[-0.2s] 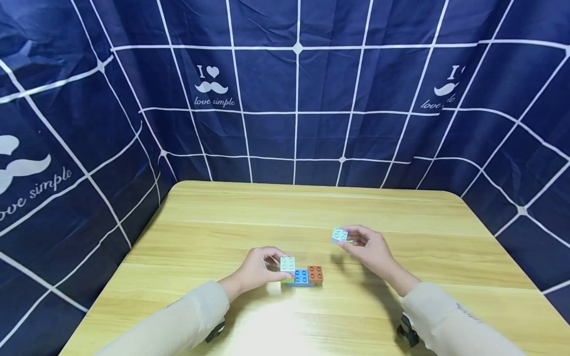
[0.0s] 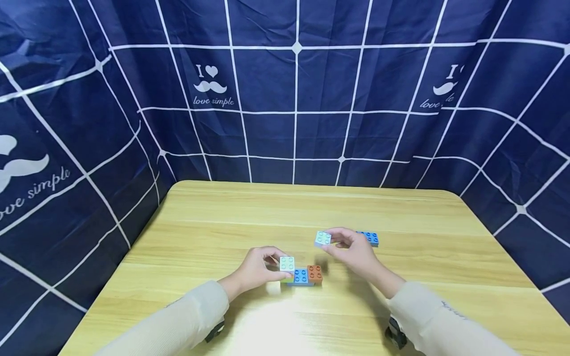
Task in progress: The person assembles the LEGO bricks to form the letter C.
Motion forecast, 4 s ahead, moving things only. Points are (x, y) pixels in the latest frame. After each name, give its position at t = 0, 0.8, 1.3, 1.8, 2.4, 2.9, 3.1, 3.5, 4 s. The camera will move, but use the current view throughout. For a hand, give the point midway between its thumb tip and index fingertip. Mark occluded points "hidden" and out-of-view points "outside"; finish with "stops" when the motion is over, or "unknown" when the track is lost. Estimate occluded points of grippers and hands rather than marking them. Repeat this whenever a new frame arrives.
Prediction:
white square brick: (322, 239) (289, 258) stops
right hand: (333, 242) (299, 259) (297, 264) (297, 265) (300, 264) (319, 256) (345, 241) (371, 232) (377, 237)

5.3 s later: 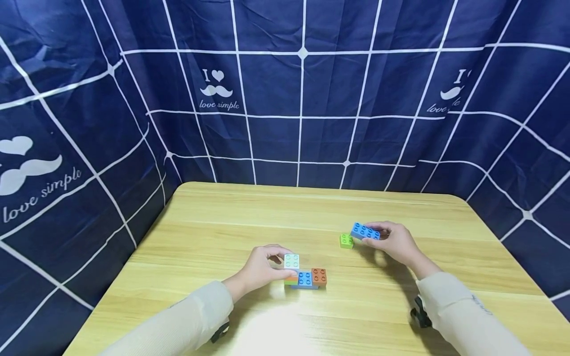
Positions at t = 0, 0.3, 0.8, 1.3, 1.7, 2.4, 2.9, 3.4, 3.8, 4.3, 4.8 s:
long blue brick: (365, 232) (348, 233) (316, 252) (308, 256) stops
right hand: (374, 235) (356, 235) (322, 255) (313, 259) (311, 262) (310, 260) (311, 262) (312, 259) (336, 230) (355, 235) (356, 240)

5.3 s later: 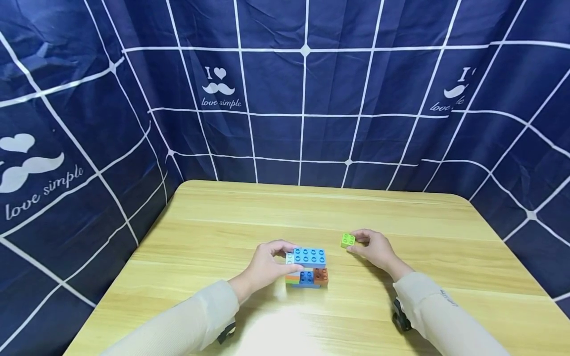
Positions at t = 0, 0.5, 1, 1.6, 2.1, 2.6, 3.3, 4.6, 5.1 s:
lime green square brick: (348, 240) (337, 248) (330, 261) stops
right hand: (359, 242) (346, 252) (336, 265) stops

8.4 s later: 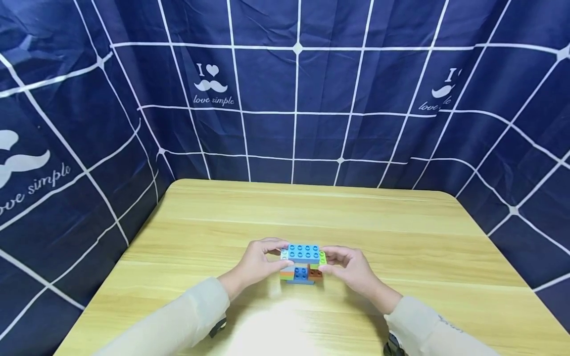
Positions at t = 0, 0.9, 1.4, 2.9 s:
white square brick: (285, 255) (285, 255) (285, 256) (290, 244)
long blue brick: (304, 253) (304, 254) (304, 252) (303, 239)
lime green square brick: (322, 259) (322, 259) (321, 258) (315, 249)
right hand: (329, 262) (329, 261) (329, 261) (328, 249)

